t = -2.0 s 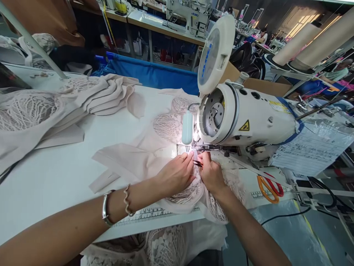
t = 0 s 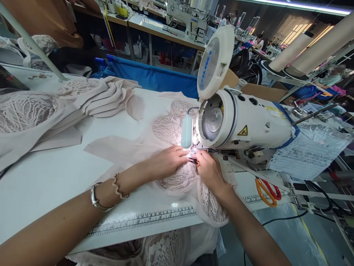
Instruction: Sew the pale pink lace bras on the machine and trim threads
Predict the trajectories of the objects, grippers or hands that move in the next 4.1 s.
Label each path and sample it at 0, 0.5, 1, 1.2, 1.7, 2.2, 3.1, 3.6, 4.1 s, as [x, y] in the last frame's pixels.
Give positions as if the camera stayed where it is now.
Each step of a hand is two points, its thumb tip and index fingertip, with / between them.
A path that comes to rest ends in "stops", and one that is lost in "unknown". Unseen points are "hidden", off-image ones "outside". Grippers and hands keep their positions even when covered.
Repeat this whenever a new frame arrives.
pale pink lace bra: [192, 182] [191, 188] [191, 183] [191, 178] [192, 172] [192, 172] [193, 166] [193, 162] [195, 163]
pale pink lace bra: [169, 124] [169, 124] [169, 124] [169, 124] [169, 124] [169, 124] [169, 124] [169, 124] [133, 107]
black thread snips: [193, 160] [205, 192] [202, 174] [201, 171] [203, 168] [207, 165] [205, 168] [207, 162] [191, 199]
left hand: [182, 160]/[189, 163] [191, 179]/[192, 173] [192, 172]/[190, 172] [191, 172]/[190, 169] [191, 170]/[190, 163] [193, 173]/[191, 164] [191, 166]/[190, 159] [182, 142]/[182, 140] [84, 59]/[121, 74]
right hand: [200, 159]/[193, 161] [201, 181]/[205, 188] [207, 173]/[194, 158] [207, 170]/[194, 155] [204, 164]/[192, 157] [205, 167]/[202, 160] [208, 162]/[195, 158] [208, 160]/[203, 153] [182, 192]/[176, 201]

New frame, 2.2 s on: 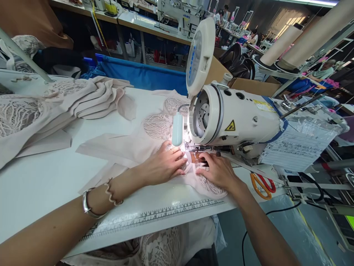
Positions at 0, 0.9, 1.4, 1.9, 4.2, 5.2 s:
pale pink lace bra: [187, 170] [188, 164] [189, 160] stops
pale pink lace bra: [161, 122] [161, 122] [161, 122] [120, 106] hidden hidden
black thread snips: [202, 162] [200, 165] [202, 159] [184, 197] [222, 239] hidden
left hand: [187, 170]/[185, 162] [185, 164]/[184, 157] [175, 141]/[176, 138] [61, 57]/[105, 73] [142, 263]/[121, 263] outside
right hand: [200, 165]/[197, 157] [203, 159]/[190, 156] [203, 157]/[198, 150] [175, 190]/[170, 200] [214, 259]/[221, 249] unknown

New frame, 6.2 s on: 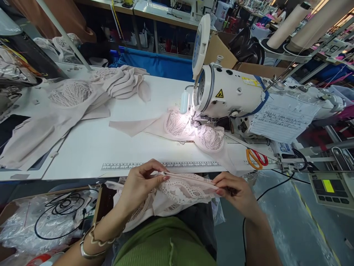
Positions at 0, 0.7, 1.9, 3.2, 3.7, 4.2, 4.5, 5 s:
pale pink lace bra: [180, 194] [182, 191] [191, 196] [193, 194] stops
black thread snips: [231, 191] [226, 181] [225, 184] [227, 185] [227, 181] [228, 181] [230, 182] [219, 179]
left hand: [169, 174]/[167, 174] [167, 171]/[166, 171] [200, 185]/[194, 192] [198, 177]/[191, 185] [199, 178]/[192, 186] [200, 178]/[190, 186] [203, 181]/[194, 181] [211, 179]/[209, 183]
right hand: [216, 189]/[215, 193] [214, 174]/[213, 178] [209, 182]/[214, 177] [211, 181]/[215, 180] [214, 176]/[219, 182] [214, 173]/[220, 182] [215, 176]/[223, 179] [230, 173]/[217, 180]

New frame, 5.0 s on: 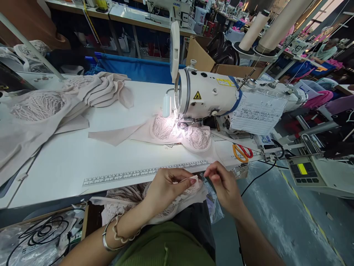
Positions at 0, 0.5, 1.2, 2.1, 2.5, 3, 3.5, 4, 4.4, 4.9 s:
pale pink lace bra: [184, 197] [181, 199] [180, 195] [163, 196] [172, 198] [176, 204] [110, 227] [100, 202] [98, 202] [97, 202]
black thread snips: [205, 178] [195, 177] [218, 177] [230, 169] [198, 183] [198, 207] [176, 184] [150, 177] [148, 175] [150, 190]
left hand: [197, 179]/[197, 183] [194, 181]/[196, 187] [183, 180]/[181, 178] [165, 183]/[160, 187] [173, 184]/[168, 189] [176, 203]/[178, 201] [84, 203]/[85, 214] [76, 182]/[78, 182] stops
right hand: [214, 171]/[204, 179] [194, 179]/[196, 176] [208, 170]/[208, 177] [218, 166]/[221, 165] [193, 178]/[186, 178] [194, 189]/[188, 198] [162, 185]/[162, 196] [154, 177]/[149, 175] [151, 173]/[146, 171] [160, 181]/[146, 175]

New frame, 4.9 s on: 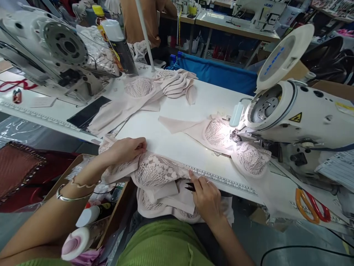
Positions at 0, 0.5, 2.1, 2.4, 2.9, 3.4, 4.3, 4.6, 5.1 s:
pale pink lace bra: [232, 148] [232, 148] [229, 144] [227, 142] stops
pale pink lace bra: [153, 174] [177, 218] [189, 182] stops
black thread snips: [190, 187] hidden [246, 150] [241, 154] [238, 156] [239, 149] [239, 154] [237, 154] [244, 155]
left hand: [144, 149]/[142, 151] [155, 194]/[147, 203] [217, 147]/[222, 149] [218, 143]/[226, 143] [221, 137]/[227, 142] [224, 139]/[223, 143] [220, 144]/[230, 141] [220, 137]/[230, 139] [229, 152]/[228, 155]
right hand: [201, 183]/[190, 171] [241, 232]/[238, 221] [249, 148]/[245, 143] [250, 152]/[232, 144] [246, 156]/[230, 144] [237, 148]/[237, 150] [246, 156]/[231, 143] [244, 155]/[231, 143] [243, 154]/[233, 146]

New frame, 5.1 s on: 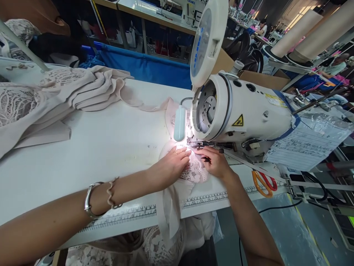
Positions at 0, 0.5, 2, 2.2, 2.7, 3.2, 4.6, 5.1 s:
pale pink lace bra: [184, 151] [179, 150] [172, 150] [171, 148] [170, 145] [168, 139] [164, 120] [165, 120]
pale pink lace bra: [14, 106] [14, 106] [14, 106] [14, 106] [14, 106] [14, 106] [14, 106] outside
black thread snips: [205, 159] [200, 165] [203, 169] [203, 170] [203, 166] [205, 169] [204, 164] [200, 182]
left hand: [188, 165]/[190, 167] [185, 154]/[186, 158] [182, 156]/[184, 162] [180, 155]/[179, 159] [179, 153]/[177, 151] [181, 163]/[189, 164] [165, 133]/[164, 120] [25, 109]/[11, 113]
right hand: [205, 158]/[193, 153] [203, 156]/[190, 156] [196, 158]/[190, 163] [195, 159]/[191, 165] [198, 156]/[189, 160] [198, 158]/[194, 166] [208, 159]/[196, 161] [203, 178]/[194, 182]

